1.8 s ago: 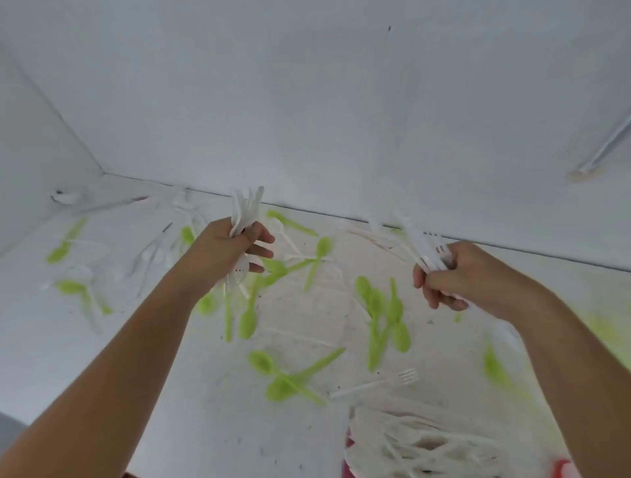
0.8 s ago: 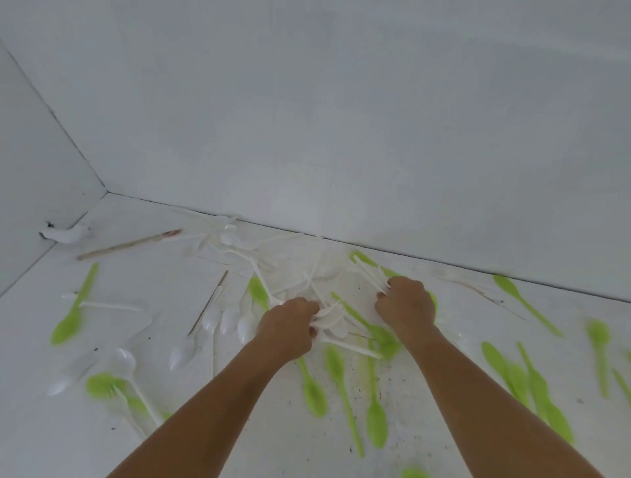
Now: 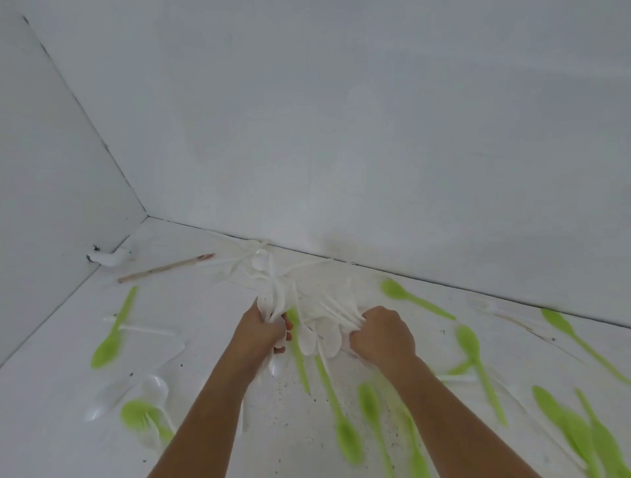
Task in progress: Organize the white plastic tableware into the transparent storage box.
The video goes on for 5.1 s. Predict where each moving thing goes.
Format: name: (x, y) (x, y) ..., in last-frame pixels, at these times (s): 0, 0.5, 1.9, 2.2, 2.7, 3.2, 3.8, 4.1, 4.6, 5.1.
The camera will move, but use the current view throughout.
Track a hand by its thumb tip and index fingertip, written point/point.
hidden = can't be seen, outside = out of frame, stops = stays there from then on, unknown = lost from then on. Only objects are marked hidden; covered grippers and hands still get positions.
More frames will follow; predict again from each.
bunch of white plastic cutlery: (273, 301) (312, 311) (610, 450) outside outside outside outside hidden hidden hidden
bunch of white plastic cutlery: (344, 313) (365, 306) hidden outside hidden hidden hidden hidden hidden hidden
left hand: (282, 333)/(288, 323) (288, 312)/(312, 305) outside outside outside outside outside outside outside outside
right hand: (361, 334)/(364, 334) (377, 335)/(386, 341) outside outside outside outside outside outside outside outside

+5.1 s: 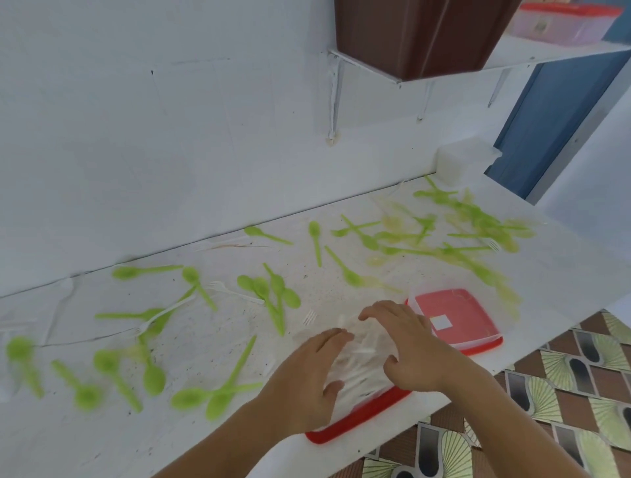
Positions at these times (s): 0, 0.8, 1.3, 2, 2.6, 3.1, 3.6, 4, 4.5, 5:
white plastic fork: (166, 312) (166, 312) (166, 312) (166, 312) (166, 312) (166, 312) (166, 312) (166, 312) (145, 323) (22, 300)
left hand: (340, 381)/(352, 333) (312, 363)/(322, 348) (291, 297)/(276, 297) (329, 329)/(321, 336) (358, 363)/(338, 324) (339, 377)/(324, 338) (331, 371)/(322, 325) (109, 352)/(114, 329) outside outside
right hand: (394, 359)/(359, 318) (361, 329)/(341, 320) (368, 302)/(368, 301) (377, 338)/(365, 341) (368, 336)/(355, 306) (355, 352)/(351, 313) (357, 342)/(347, 303) (190, 328)/(170, 326) (165, 334)/(155, 329) (52, 303)/(45, 306)

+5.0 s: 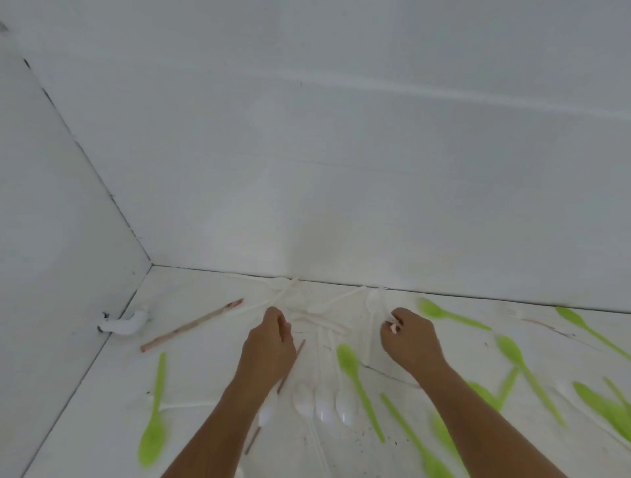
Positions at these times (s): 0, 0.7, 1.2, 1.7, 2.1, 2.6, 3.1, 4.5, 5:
stack of white plastic spoons: hidden hidden (268, 405) (285, 415) (274, 400) (287, 400) (276, 408) (269, 352) (254, 341)
white plastic spoon: (323, 389) (323, 389) (306, 408) (287, 404) hidden hidden hidden hidden hidden
white plastic spoon: (344, 394) (344, 394) (336, 399) (326, 404) (319, 409) (331, 409) (314, 386) hidden hidden
white plastic spoon: (333, 300) (333, 300) (333, 300) (333, 300) (333, 300) (333, 300) (333, 300) (301, 298) (273, 330)
white plastic spoon: (373, 317) (378, 338) (383, 352) stops
white plastic fork: (394, 323) (396, 346) (397, 365) stops
left hand: (286, 324)/(285, 331) (276, 450)/(312, 426) (268, 379)/(268, 377) (274, 389)/(291, 381) (275, 368)/(285, 366) (287, 368)/(302, 363) (270, 367)/(289, 363) (261, 315)/(268, 318) (238, 314)/(250, 310)
right hand: (390, 326)/(397, 333) (379, 359)/(393, 346) (301, 408)/(309, 392) (294, 394)/(303, 426) (308, 388)/(329, 398) (348, 424)/(329, 382) (307, 381)/(303, 378) (310, 305)/(305, 299) (267, 314)/(260, 320)

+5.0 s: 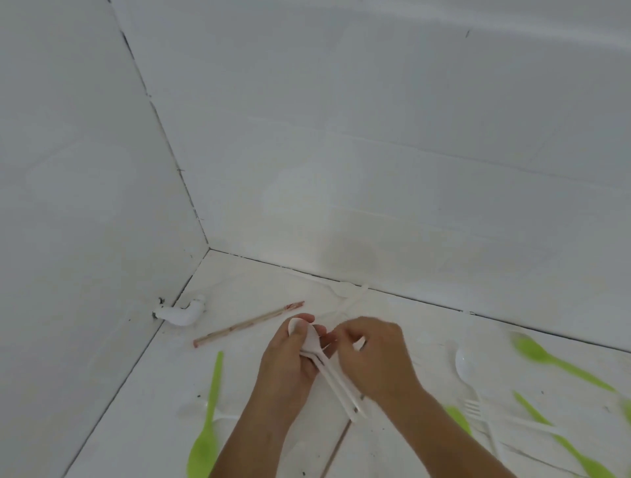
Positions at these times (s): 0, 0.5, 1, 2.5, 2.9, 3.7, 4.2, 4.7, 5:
stack of white plastic spoons: (320, 360) (276, 378) (298, 407) outside outside outside outside outside outside
white plastic spoon: (327, 283) (329, 295) (290, 388) hidden hidden hidden hidden hidden hidden
white plastic spoon: (222, 414) (222, 414) (222, 414) (311, 400) outside hidden hidden hidden hidden
left hand: (304, 323)/(317, 321) (273, 334)/(273, 334) (275, 353)/(310, 357) (175, 473)/(166, 466) (173, 446)/(196, 441) outside outside outside outside
right hand: (341, 332)/(331, 336) (345, 295)/(338, 294) (301, 373)/(286, 365) (350, 424)/(340, 417) outside outside outside outside outside

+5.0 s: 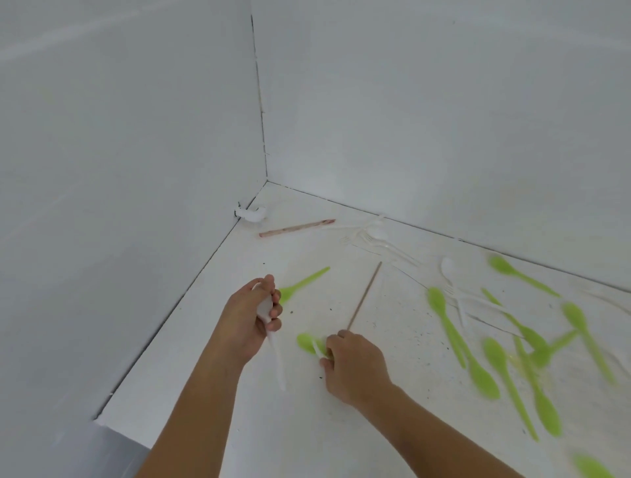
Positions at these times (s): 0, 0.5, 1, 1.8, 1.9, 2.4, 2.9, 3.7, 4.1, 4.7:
stack of white plastic spoons: (270, 333) (321, 312) (388, 263) (380, 292) (369, 288) (363, 279) (362, 277) (346, 264) (343, 264) (354, 259)
white plastic spoon: (453, 288) (453, 288) (453, 287) (379, 290) hidden hidden hidden hidden hidden hidden
white plastic spoon: (321, 355) (344, 360) stops
white plastic spoon: (385, 239) (385, 239) (385, 239) (385, 239) (385, 239) (399, 225) (362, 267) hidden hidden hidden
white plastic spoon: hidden hidden hidden (369, 221) (369, 221) (369, 221) (369, 221) (377, 228) (359, 214) (410, 222)
left hand: (273, 286)/(274, 290) (332, 273)/(333, 276) (390, 246)/(389, 236) (373, 257)/(387, 255) (365, 254)/(377, 251) (362, 247)/(370, 244) (364, 253)/(372, 249) (349, 239)/(359, 237) (353, 238)/(359, 231) (357, 230)/(361, 227)
right hand: (322, 353)/(329, 349) (390, 332)/(395, 324) (453, 269)/(449, 270) (385, 258)/(393, 266) (396, 247)/(396, 253) (403, 232)/(401, 231) (369, 274)/(366, 279) (393, 230)/(395, 229) (366, 214)/(365, 214) (385, 214)/(397, 214)

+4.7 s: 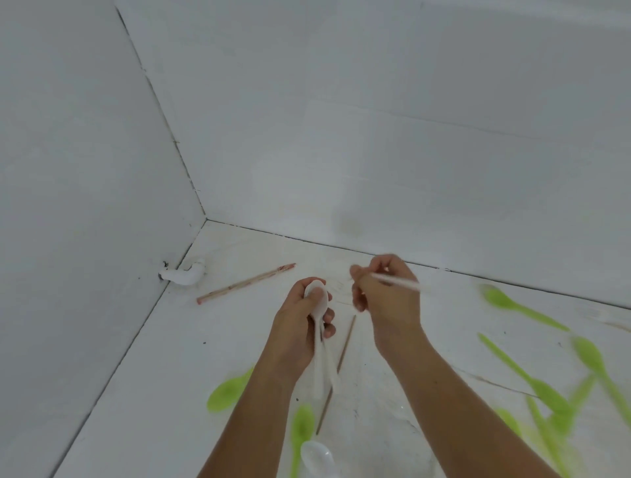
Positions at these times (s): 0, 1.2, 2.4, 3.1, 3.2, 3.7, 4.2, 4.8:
stack of white plastic spoons: (319, 333) (353, 416) outside (343, 451) (343, 448) (339, 442) (337, 439) (337, 426)
white plastic spoon: (320, 461) (320, 461) (340, 428) hidden hidden hidden hidden hidden
white plastic fork: (443, 433) (443, 433) (443, 433) (417, 420) (411, 408) (409, 407) (401, 403) (409, 396)
left hand: (320, 291)/(325, 287) (346, 358)/(352, 341) (347, 410)/(365, 413) (351, 395)/(362, 396) (351, 393)/(361, 395) (346, 388)/(356, 390) (346, 384)/(354, 385) (346, 374)/(356, 367)
right hand: (353, 271)/(368, 274) outside/(340, 428) (351, 421)/(375, 464) (442, 433)/(432, 433) (432, 425)/(424, 416) (423, 426)/(422, 420) (407, 432)/(410, 430) (415, 409)/(419, 419)

